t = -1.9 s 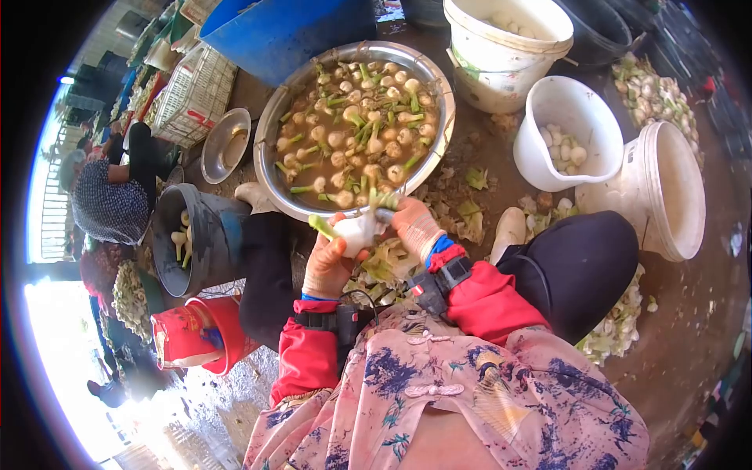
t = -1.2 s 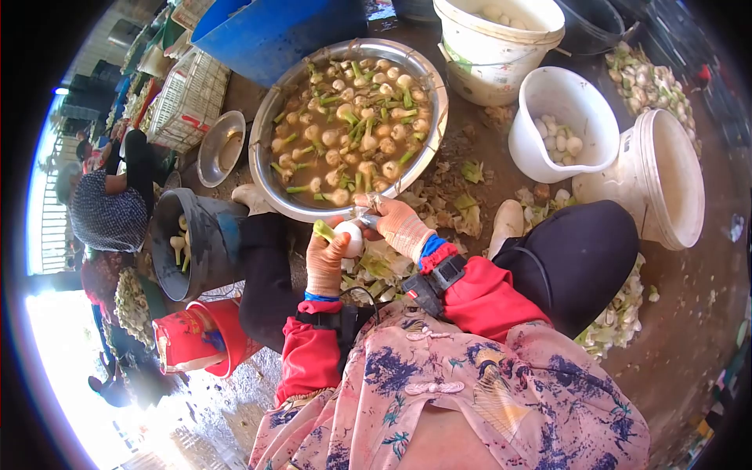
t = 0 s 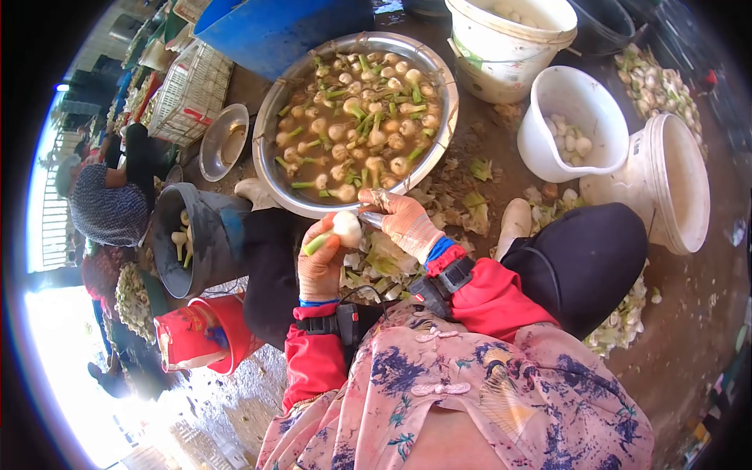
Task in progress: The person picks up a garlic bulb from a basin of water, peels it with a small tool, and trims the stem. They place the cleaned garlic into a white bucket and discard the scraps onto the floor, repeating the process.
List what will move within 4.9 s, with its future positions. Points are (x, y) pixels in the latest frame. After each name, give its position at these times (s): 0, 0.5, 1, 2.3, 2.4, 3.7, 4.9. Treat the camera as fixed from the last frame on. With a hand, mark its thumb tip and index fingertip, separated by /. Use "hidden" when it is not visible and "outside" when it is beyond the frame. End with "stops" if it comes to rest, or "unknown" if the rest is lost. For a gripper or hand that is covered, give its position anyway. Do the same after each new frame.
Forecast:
small metal peeling knife: (371, 219) (367, 212) (374, 219) (385, 219) (390, 190) (398, 206) (378, 227)
garlic bulb with green stem: hidden hidden hidden (357, 120) (358, 138) (371, 212) (358, 222)
left hand: (332, 240)/(330, 221) (362, 238)/(356, 225) (355, 244)/(348, 229) (358, 122)/(361, 117) (349, 125)/(356, 123) (363, 219)/(356, 193) (334, 213)/(347, 197)
right hand: (370, 221)/(358, 196) (374, 217)/(362, 196) (376, 218)/(363, 198) (385, 217)/(374, 213) (383, 190)/(384, 179) (397, 205)/(387, 182) (372, 221)/(368, 212)

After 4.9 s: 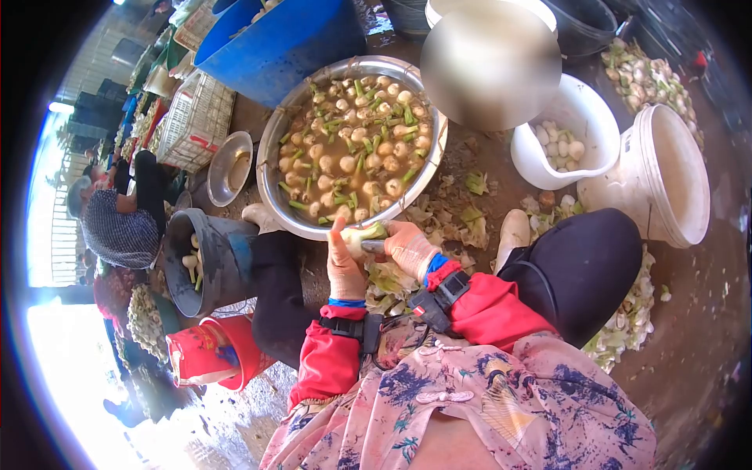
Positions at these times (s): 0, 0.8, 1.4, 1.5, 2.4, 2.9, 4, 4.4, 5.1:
small metal peeling knife: (372, 246) (385, 240) (370, 245) (373, 239) (405, 230) (420, 227) (390, 223) (390, 227) (377, 244)
garlic bulb with green stem: (354, 242) (348, 251) (358, 262) (351, 258) (391, 103) hidden hidden hidden hidden
small garlic bulb with stem: hidden hidden hidden hidden hidden hidden (377, 231) (371, 233) (361, 238)
left hand: (329, 234)/(343, 218) (328, 234)/(345, 233) (359, 253)/(346, 238) (343, 249)/(344, 239) (367, 105)/(390, 106) (394, 128)/(393, 127) (386, 242)/(371, 211) (386, 246)/(380, 222) (343, 221)/(358, 214)
right hand: (366, 240)/(363, 232) (381, 242)/(375, 233) (367, 242)/(358, 226) (367, 235)/(358, 220) (407, 267)/(395, 260) (423, 229)/(409, 223) (386, 222)/(383, 202) (391, 226)/(388, 212) (374, 244)/(368, 235)

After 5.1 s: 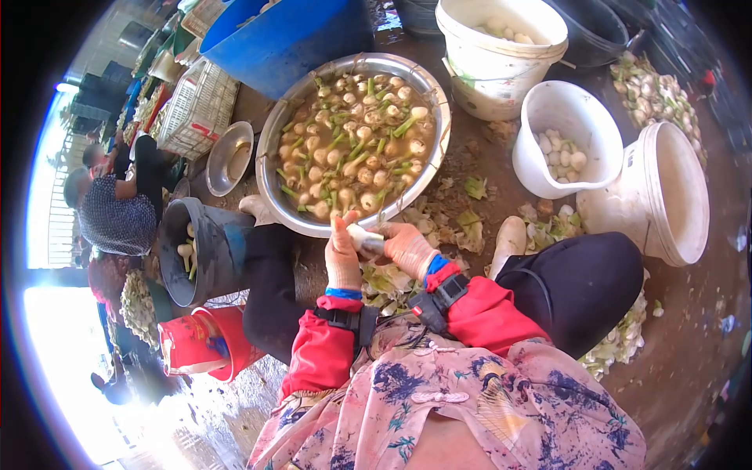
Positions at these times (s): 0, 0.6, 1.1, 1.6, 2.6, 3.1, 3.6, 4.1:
small metal peeling knife: (372, 244) (386, 236) (374, 260) (393, 268) (394, 235) (395, 219) (394, 225) (387, 225)
small garlic bulb with stem: (356, 237) (346, 248) (344, 262) (347, 224) hidden hidden hidden hidden
garlic bulb with green stem: hidden hidden hidden hidden (382, 189) (382, 231) (363, 237) (357, 236)
left hand: (340, 221)/(355, 213) (330, 230)/(344, 232) (327, 241)/(348, 244) (334, 225)/(348, 223) (390, 196)/(391, 190) (395, 246)/(379, 212) (339, 236)/(358, 217) (329, 221)/(375, 228)
right hand: (369, 245)/(364, 234) (380, 240)/(379, 234) (378, 255)/(364, 232) (394, 274)/(387, 269) (409, 236)/(396, 231) (391, 215)/(391, 195) (391, 225)/(378, 207) (388, 225)/(377, 205)

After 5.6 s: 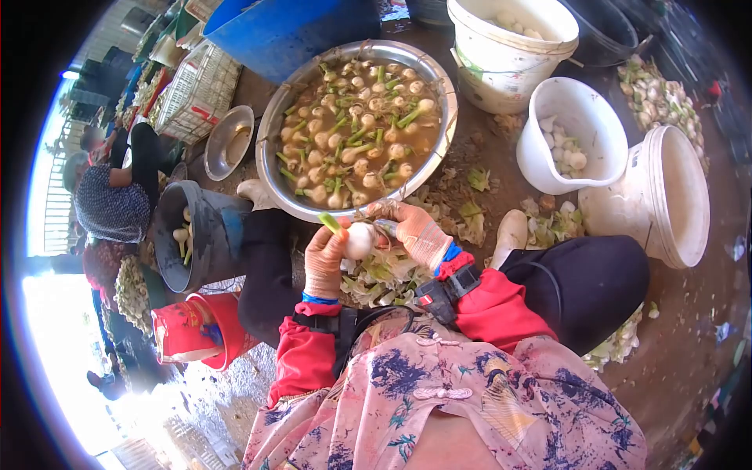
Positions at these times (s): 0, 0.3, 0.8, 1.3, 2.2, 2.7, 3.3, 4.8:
small metal peeling knife: (385, 226) (408, 203) (394, 262) (408, 217) (392, 206) (392, 217) (381, 220) (370, 236)
garlic bulb with green stem: (357, 240) (332, 236) (218, 221) hidden hidden hidden hidden hidden
garlic bulb with long green stem: (424, 107) (424, 107) (424, 107) (424, 107) (372, 214) (367, 226) (355, 221) (348, 239)
left hand: (344, 237)/(346, 223) (309, 234)/(320, 222) (204, 227)/(223, 202) (412, 96)/(405, 98) (374, 217)/(373, 193) (359, 224)/(349, 199) (329, 208)/(354, 205) (327, 221)/(354, 230)
right hand: (382, 226)/(367, 210) (403, 193)/(394, 181) (400, 257)/(386, 252) (408, 214)/(405, 209) (390, 207)/(386, 203) (385, 213)/(380, 201) (377, 217)/(374, 213) (367, 240)/(358, 227)

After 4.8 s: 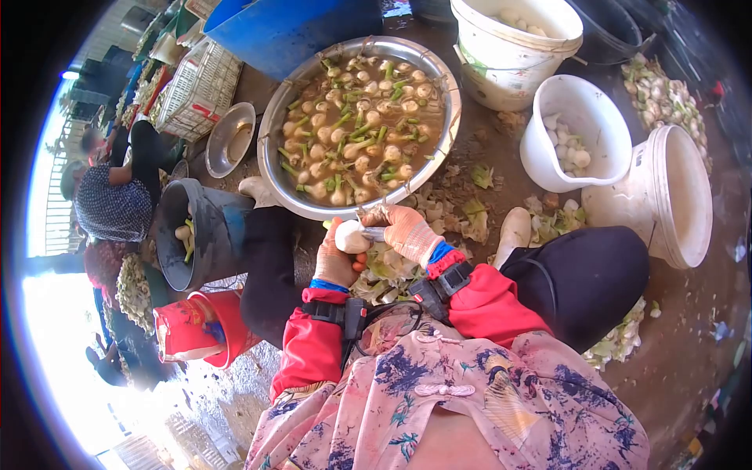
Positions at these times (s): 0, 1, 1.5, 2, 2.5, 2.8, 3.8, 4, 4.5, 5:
small metal peeling knife: (374, 234) (383, 224) (367, 226) (388, 228) (389, 233) (385, 234) (390, 219) (390, 216) (390, 213) (394, 206)
garlic bulb with long green stem: (351, 236) (366, 239) (349, 244) (260, 221) hidden hidden hidden hidden hidden hidden
garlic bulb with green stem: hidden hidden hidden hidden hidden hidden (377, 228) (368, 224) (376, 226) (361, 207)
left hand: (330, 219)/(358, 227) (360, 254)/(360, 233) (338, 254)/(334, 236) (245, 237)/(235, 223) (304, 157)/(304, 145) (336, 156)/(334, 149) (390, 239)/(370, 200) (366, 225)/(356, 198) (392, 236)/(362, 198) (337, 205)/(351, 209)
right hand: (370, 238)/(362, 225) (385, 222)/(376, 207) (369, 227)/(356, 208) (391, 227)/(378, 213) (397, 234)/(378, 226) (386, 232)/(375, 226) (383, 215)/(380, 197) (388, 217)/(379, 195) (391, 214)/(382, 205) (393, 210)/(383, 194)

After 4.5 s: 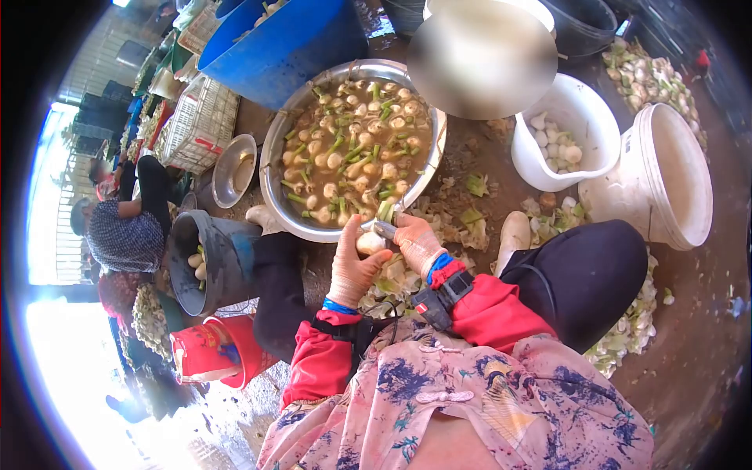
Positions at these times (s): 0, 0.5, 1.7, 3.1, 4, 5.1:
small metal peeling knife: (384, 229) (387, 221) (366, 257) (462, 190) (392, 227) (373, 235)
garlic bulb with green stem: (370, 242) (357, 225) (344, 260) hidden hidden hidden
garlic bulb with green stem: hidden hidden hidden hidden (380, 239) (350, 228)
left hand: (386, 250)/(356, 217) (334, 226)/(348, 228) (324, 244)/(346, 248) (405, 166)/(401, 156) (389, 245)/(374, 217) (344, 223)/(347, 218)
right hand: (384, 230)/(376, 222) (386, 225)/(376, 211) (374, 257)/(355, 248) (455, 190)/(452, 191) (390, 228)/(384, 207) (369, 232)/(361, 222)

